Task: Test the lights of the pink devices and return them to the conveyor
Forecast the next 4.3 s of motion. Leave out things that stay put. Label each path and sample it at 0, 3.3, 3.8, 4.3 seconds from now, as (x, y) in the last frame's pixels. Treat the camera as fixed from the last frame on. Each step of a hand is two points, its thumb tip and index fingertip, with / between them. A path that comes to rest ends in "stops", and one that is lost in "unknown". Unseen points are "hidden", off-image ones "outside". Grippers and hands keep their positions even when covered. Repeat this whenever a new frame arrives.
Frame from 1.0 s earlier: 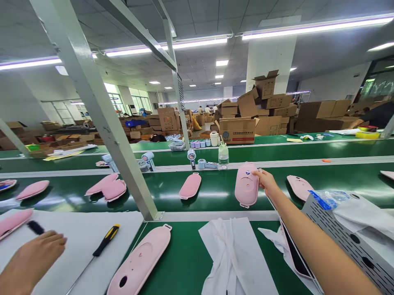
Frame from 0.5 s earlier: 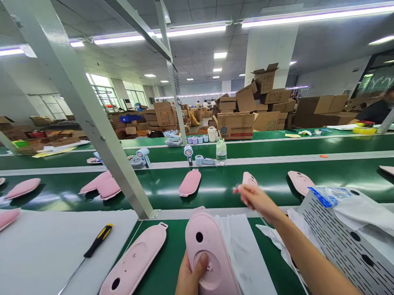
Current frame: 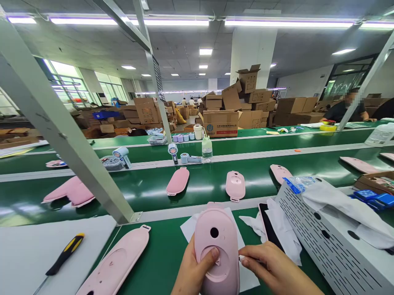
pink oval device: (217, 250) (203, 236) (228, 242) (231, 243)
white charging cable: (242, 259) (265, 230) (247, 222) (247, 222)
left hand: (217, 245)/(211, 232) (200, 231)/(190, 219) (234, 245)/(226, 226) (236, 246)/(227, 228)
right hand: (240, 259)/(243, 281) (262, 243)/(252, 229) (237, 225)/(237, 227) (237, 225)/(241, 229)

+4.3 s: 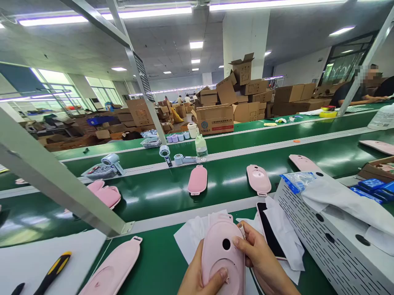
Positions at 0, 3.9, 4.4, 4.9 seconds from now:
pink oval device: (223, 258) hidden hidden (238, 260)
white charging cable: (242, 231) hidden (254, 233) (261, 234)
right hand: (229, 237)/(236, 239) (238, 231)/(232, 244) (246, 233)/(235, 234) (250, 237)/(240, 228)

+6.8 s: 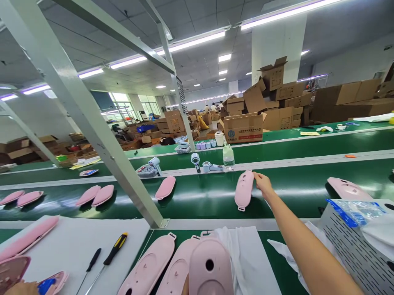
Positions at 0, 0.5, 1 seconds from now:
pink oval device: hidden (225, 252) (236, 262)
white charging cable: hidden (253, 262) (264, 279)

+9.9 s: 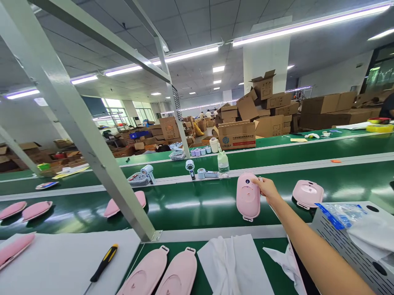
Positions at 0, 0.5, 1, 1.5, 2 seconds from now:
pink oval device: hidden (206, 269) (224, 282) (222, 282) (227, 285)
right hand: (251, 179)/(252, 178) (245, 196)/(243, 202) outside outside outside

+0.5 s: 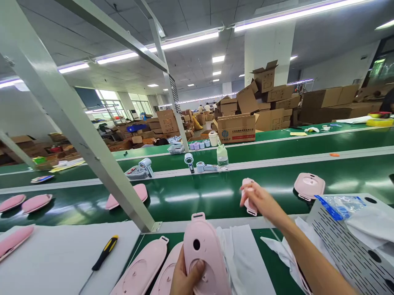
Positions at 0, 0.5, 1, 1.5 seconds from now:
pink oval device: (205, 258) (223, 270) (221, 270) (225, 273)
left hand: (203, 249)/(198, 238) (223, 264)/(211, 240) (222, 261)/(212, 242) (226, 266)/(213, 245)
right hand: (244, 189)/(242, 194) (247, 290)/outside (244, 287)/outside (244, 291)/outside

